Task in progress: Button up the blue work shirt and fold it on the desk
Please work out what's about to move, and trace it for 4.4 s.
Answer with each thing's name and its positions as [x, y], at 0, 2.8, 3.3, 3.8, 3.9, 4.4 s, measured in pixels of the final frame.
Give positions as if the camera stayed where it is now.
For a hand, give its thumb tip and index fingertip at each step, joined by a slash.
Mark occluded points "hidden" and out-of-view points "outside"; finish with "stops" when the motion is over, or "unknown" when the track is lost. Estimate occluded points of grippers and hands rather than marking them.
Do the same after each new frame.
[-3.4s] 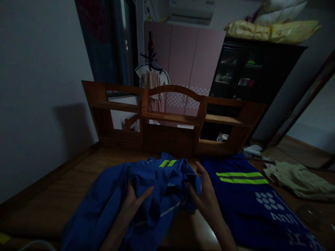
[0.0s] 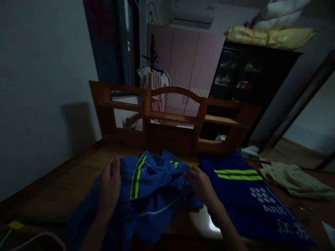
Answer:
blue work shirt with a thin reflective stripe: [144, 199] hidden hidden [168, 201] [167, 203] [165, 201]

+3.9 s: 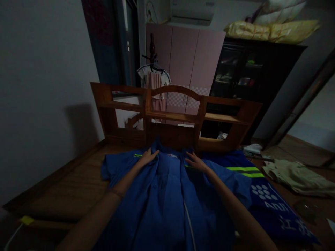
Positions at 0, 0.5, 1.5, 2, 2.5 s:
blue work shirt with a thin reflective stripe: [169, 201] [166, 198] [161, 196] [161, 201] [161, 199]
left hand: [159, 151]/[153, 149] [171, 155]/[170, 152] [185, 157]/[186, 157] [181, 155]/[182, 157] [180, 154]/[181, 157]
right hand: [186, 159]/[187, 152] [192, 176]/[191, 172] unknown

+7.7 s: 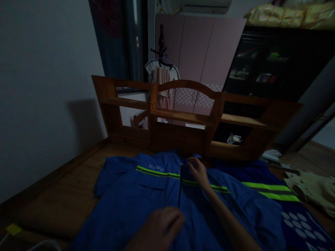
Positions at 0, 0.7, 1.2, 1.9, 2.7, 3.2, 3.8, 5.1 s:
blue work shirt with a thin reflective stripe: [173, 204] [178, 196] [180, 194] [184, 193] [183, 196] [183, 196] [183, 197] [183, 200]
left hand: [185, 202]/[186, 211] [178, 175]/[180, 173] [180, 171]/[182, 171] [185, 169]/[188, 170] [185, 171]/[185, 173] [183, 172]/[182, 172] [184, 172]/[182, 170] [186, 173]/[184, 170]
right hand: [189, 164]/[188, 161] [192, 181]/[187, 181] [190, 174]/[185, 172] [191, 173]/[189, 171] [189, 176]/[187, 174] [188, 176]/[187, 172] [189, 172]/[187, 172] [190, 175]/[188, 171]

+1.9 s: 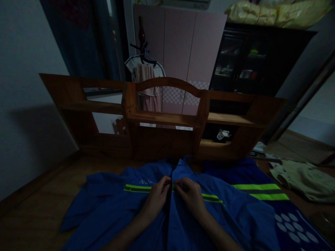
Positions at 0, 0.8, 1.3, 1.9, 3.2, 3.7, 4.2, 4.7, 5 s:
blue work shirt with a thin reflective stripe: [169, 216] [169, 219] [168, 218] [169, 219] [168, 225] stops
left hand: [170, 184]/[174, 183] [170, 186]/[170, 187] [169, 186]/[168, 185] [169, 186]/[167, 183] [172, 188]/[170, 183] [172, 189]/[170, 183] stops

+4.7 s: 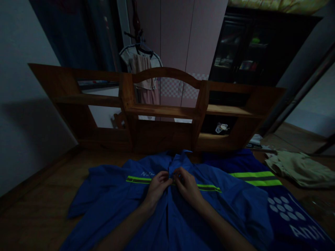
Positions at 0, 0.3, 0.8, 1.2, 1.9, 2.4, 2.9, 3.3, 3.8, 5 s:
left hand: [174, 179]/[172, 174] [174, 179]/[172, 175] [174, 180]/[172, 177] [173, 179]/[172, 176] [173, 180]/[172, 177] [173, 181]/[172, 178] [174, 183]/[174, 180] stops
right hand: [177, 177]/[174, 175] [176, 174]/[175, 174] [175, 175]/[175, 174] [176, 176]/[176, 176] [175, 178]/[176, 177] stops

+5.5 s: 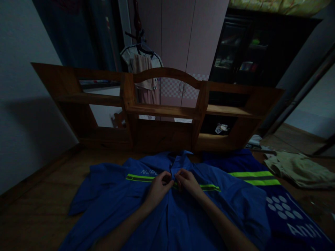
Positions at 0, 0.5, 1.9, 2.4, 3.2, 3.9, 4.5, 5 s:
blue work shirt with a thin reflective stripe: [169, 210] [169, 210] [167, 218] [170, 204] [169, 207] [170, 213] [170, 205] [170, 203]
left hand: [173, 181]/[173, 180] [174, 181]/[173, 180] [120, 176]/[120, 169] [113, 152]/[114, 148] [170, 179]/[173, 176] [174, 183]/[174, 182] [175, 186]/[176, 183] [179, 181]/[176, 181]
right hand: [176, 174]/[177, 178] [175, 173]/[177, 177] [245, 193]/[242, 186] unknown

